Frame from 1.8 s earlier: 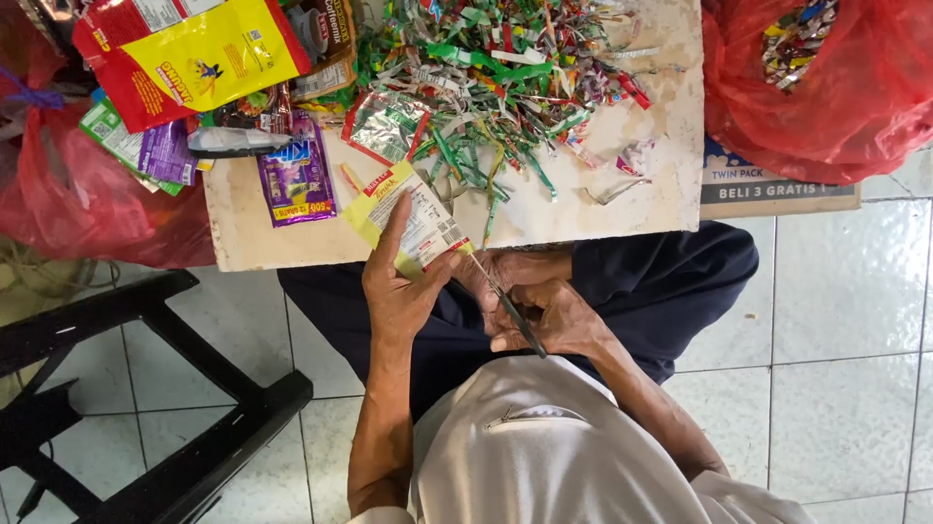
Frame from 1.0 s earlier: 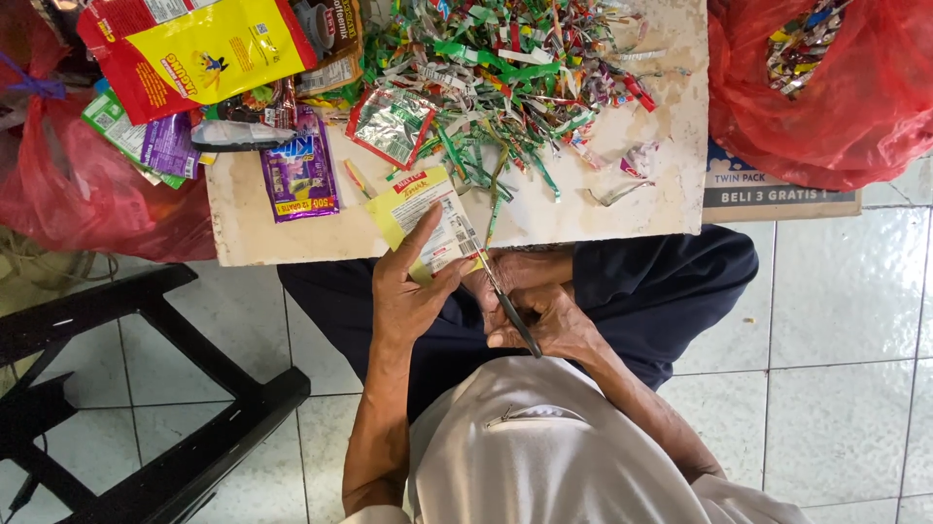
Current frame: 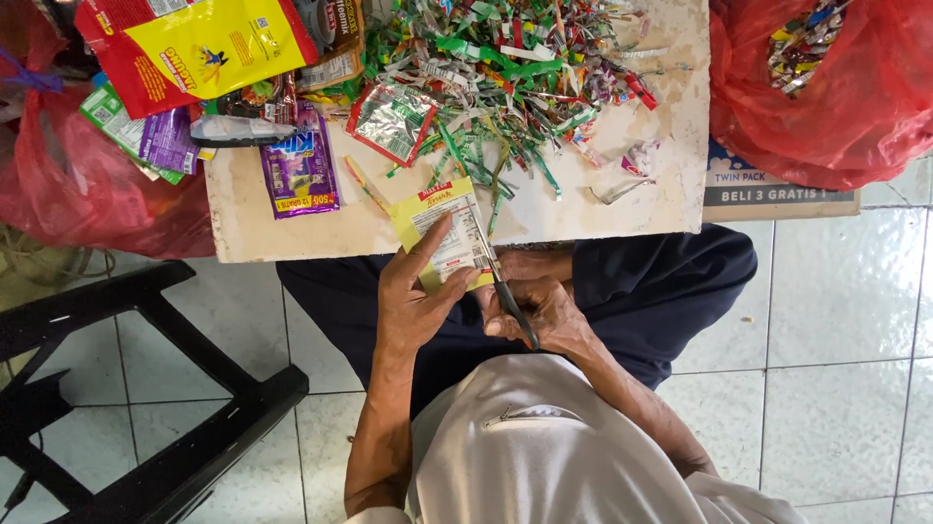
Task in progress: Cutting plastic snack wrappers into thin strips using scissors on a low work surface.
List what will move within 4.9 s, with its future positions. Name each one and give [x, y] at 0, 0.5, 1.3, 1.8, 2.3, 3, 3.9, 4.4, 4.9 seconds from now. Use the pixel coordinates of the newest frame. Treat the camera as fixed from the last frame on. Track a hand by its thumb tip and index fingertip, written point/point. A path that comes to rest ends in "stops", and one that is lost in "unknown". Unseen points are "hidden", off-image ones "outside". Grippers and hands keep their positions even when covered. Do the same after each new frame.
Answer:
yellow plastic wrapper: [445, 237] [447, 241] [446, 237] [430, 230] [419, 218] [433, 228] [450, 240] [452, 246] [448, 239]
black-handled scissors: [499, 281] [498, 271] [492, 250] [503, 219] [498, 300] [498, 294] [501, 288] [499, 280] [494, 265]
left hand: [479, 271]/[445, 215] [476, 271]/[452, 219] [476, 269]/[452, 212] [475, 262]/[431, 205] [468, 247]/[416, 192] [474, 266]/[432, 203] [477, 272]/[450, 221] [480, 279]/[454, 229] [474, 268]/[447, 217]
right hand: [484, 330]/[489, 314] [474, 321]/[479, 310] [468, 293]/[496, 297] [478, 262]/[493, 267] [493, 351]/[503, 330] [482, 338]/[492, 327] [486, 332]/[491, 324] [479, 324]/[485, 317] [467, 312]/[479, 305]

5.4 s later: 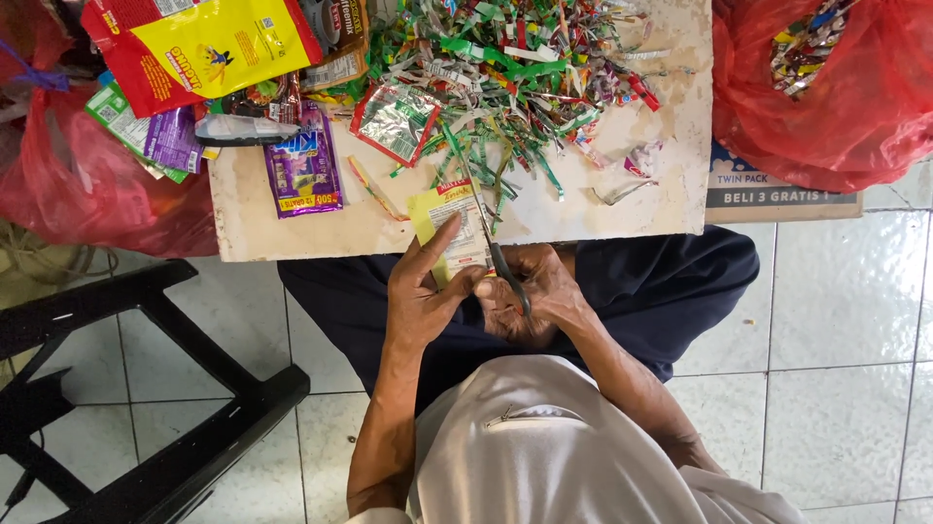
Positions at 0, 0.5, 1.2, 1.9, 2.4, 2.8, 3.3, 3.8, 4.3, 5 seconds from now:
yellow plastic wrapper: [450, 236] [454, 237] [445, 236] [408, 214] [417, 220] [432, 223] [438, 226] [438, 231] [440, 234] [446, 240]
black-handled scissors: [493, 245] [490, 226] [487, 239] [502, 294] [499, 296] [504, 301] [499, 290] [502, 295] [496, 291] [494, 278]
left hand: [482, 271]/[455, 219] [485, 273]/[459, 220] [470, 268]/[445, 215] [454, 240]/[400, 192] [459, 247]/[407, 198] [465, 261]/[429, 216] [473, 262]/[443, 215] [469, 252]/[446, 214] [463, 252]/[442, 216] [472, 264]/[447, 222]
right hand: [475, 287]/[497, 293] [475, 269]/[494, 276] [478, 292]/[499, 281] [490, 340]/[505, 325] [489, 341]/[504, 321] [485, 345]/[493, 325] [486, 336]/[492, 318] [486, 348]/[494, 322] [482, 344]/[488, 322] [472, 327]/[480, 310]

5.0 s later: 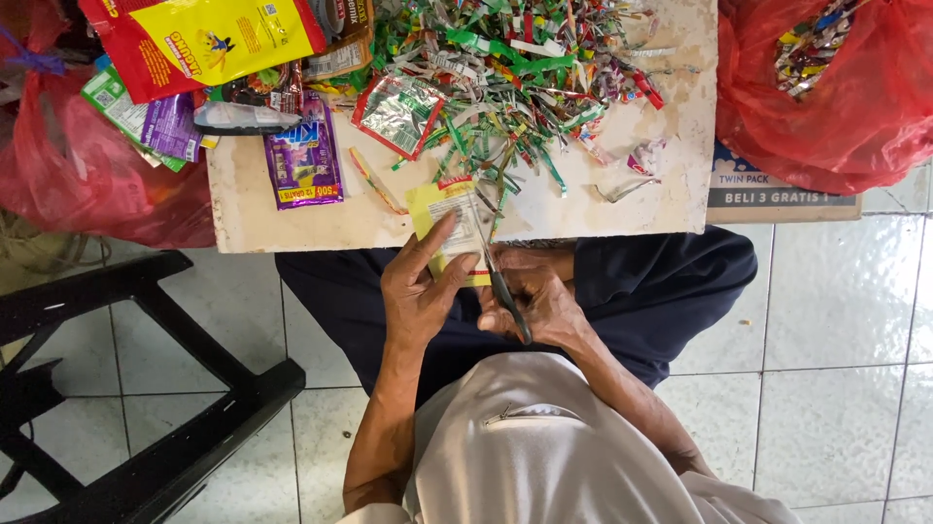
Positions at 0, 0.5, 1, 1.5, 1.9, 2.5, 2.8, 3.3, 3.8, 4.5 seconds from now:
yellow plastic wrapper: [449, 234] [451, 229] [454, 231] [411, 198] [419, 203] [440, 211] [447, 217] [450, 219] [457, 224] [461, 223]
black-handled scissors: [496, 274] [491, 250] [492, 221] [501, 289] [497, 285] [498, 283] [499, 280] [496, 269] [496, 256] [496, 229]
left hand: [474, 259]/[450, 216] [472, 255]/[450, 210] [478, 254]/[457, 210] [456, 234]/[402, 180] [463, 241]/[413, 182] [464, 252]/[437, 202] [465, 258]/[443, 210] [467, 256]/[446, 205] [469, 264]/[453, 217] [475, 263]/[459, 211]
right hand: [472, 323]/[481, 306] [472, 295]/[494, 290] [475, 266]/[495, 272] [481, 330]/[503, 313] [486, 329]/[497, 313] [483, 329]/[489, 309] [479, 328]/[487, 306] [468, 312]/[482, 304] [474, 302]/[499, 299] [475, 277]/[501, 279]

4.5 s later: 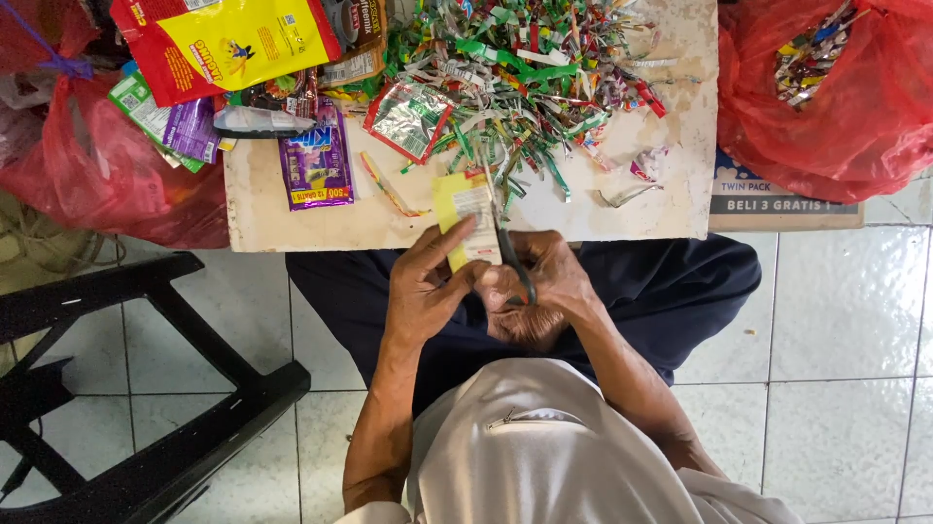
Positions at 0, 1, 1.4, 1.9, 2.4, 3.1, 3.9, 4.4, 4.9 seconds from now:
yellow plastic wrapper: [468, 223] [434, 200] [434, 201] [453, 209] [466, 216] [468, 223] [470, 215] [454, 209] [444, 189]
black-handled scissors: [501, 230] [508, 293] [506, 287] [506, 287] [509, 277] [507, 268] [502, 231] [506, 208] [509, 286]
left hand: [481, 263]/[466, 211] [463, 237]/[423, 184] [462, 242]/[422, 187] [475, 253]/[443, 193] [478, 258]/[462, 216] [476, 264]/[464, 221] [479, 261]/[466, 212] [477, 249]/[447, 193] [468, 227]/[432, 173]
right hand: [481, 277]/[506, 280] [491, 336]/[499, 313] [493, 327]/[502, 313] [485, 334]/[493, 312] [492, 322]/[499, 309] [484, 309]/[495, 298] [491, 267]/[515, 277] [483, 248]/[501, 251] [500, 320]/[511, 307]

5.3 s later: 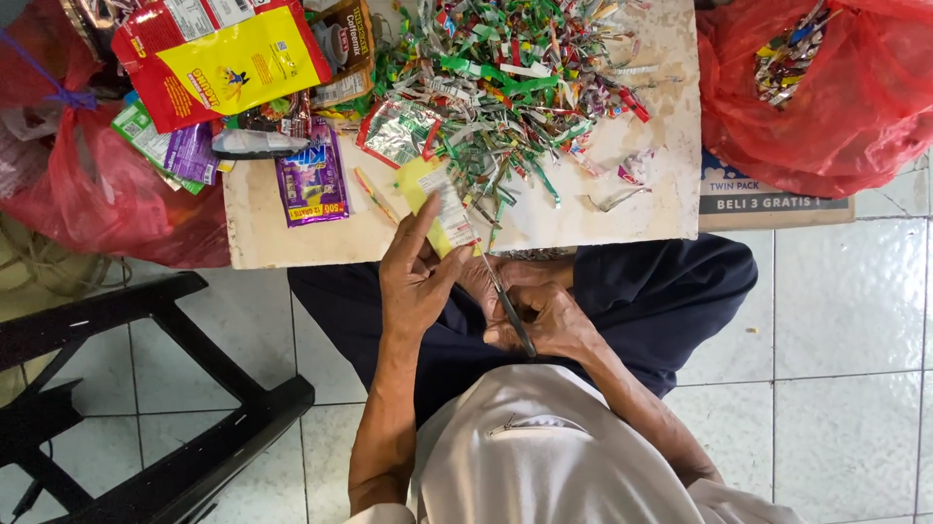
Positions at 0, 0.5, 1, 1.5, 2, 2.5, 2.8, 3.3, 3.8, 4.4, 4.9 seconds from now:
yellow plastic wrapper: [439, 207] [446, 214] [457, 223] [462, 226] [462, 229] [464, 235] [466, 236] [462, 238] [422, 209] [428, 209] [444, 218]
black-handled scissors: [503, 295] [503, 293] [501, 283] [500, 276] [496, 269] [496, 265] [496, 259] [495, 225] [495, 297] [493, 290] [493, 288]
left hand: [463, 249]/[428, 194] [464, 256]/[447, 217] [473, 266]/[457, 225] [474, 264]/[457, 222] [472, 265]/[456, 225] [473, 269]/[458, 227] [476, 272]/[460, 229] [474, 273]/[459, 230] [446, 251]/[406, 208] [447, 250]/[415, 208] [466, 262]/[437, 215]
right hand: [486, 335]/[495, 319] [487, 335]/[496, 321] [478, 323]/[486, 315] [483, 309]/[489, 302] [471, 312]/[484, 301] [472, 309]/[486, 304] [482, 298]/[496, 297] [473, 265]/[493, 278] [481, 336]/[489, 309] [479, 333]/[491, 320] [475, 332]/[483, 312]

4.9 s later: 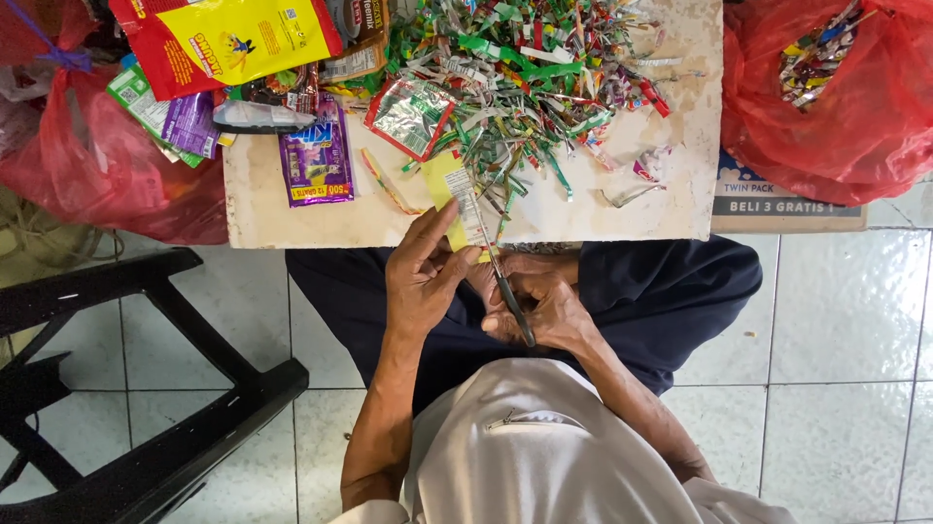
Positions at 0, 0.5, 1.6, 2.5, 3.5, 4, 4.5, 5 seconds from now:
yellow plastic wrapper: [455, 205] [462, 212] [467, 221] [463, 222] [465, 231] [446, 248] [429, 201] [429, 190]
black-handled scissors: [500, 279] [498, 270] [496, 243] [491, 238] [497, 222] [509, 224] [492, 262] [496, 265]
left hand: [475, 252]/[448, 202] [475, 256]/[454, 209] [482, 267]/[462, 217] [473, 267]/[456, 220] [470, 269]/[456, 221] [456, 281]/[437, 237] [478, 253]/[413, 195] [472, 237]/[413, 190]
right hand: [479, 324]/[488, 304] [475, 314]/[488, 300] [478, 282]/[500, 287] [478, 287]/[498, 283] [481, 266]/[492, 266] [487, 270]/[493, 267] [473, 310]/[490, 288] [485, 310]/[519, 292]

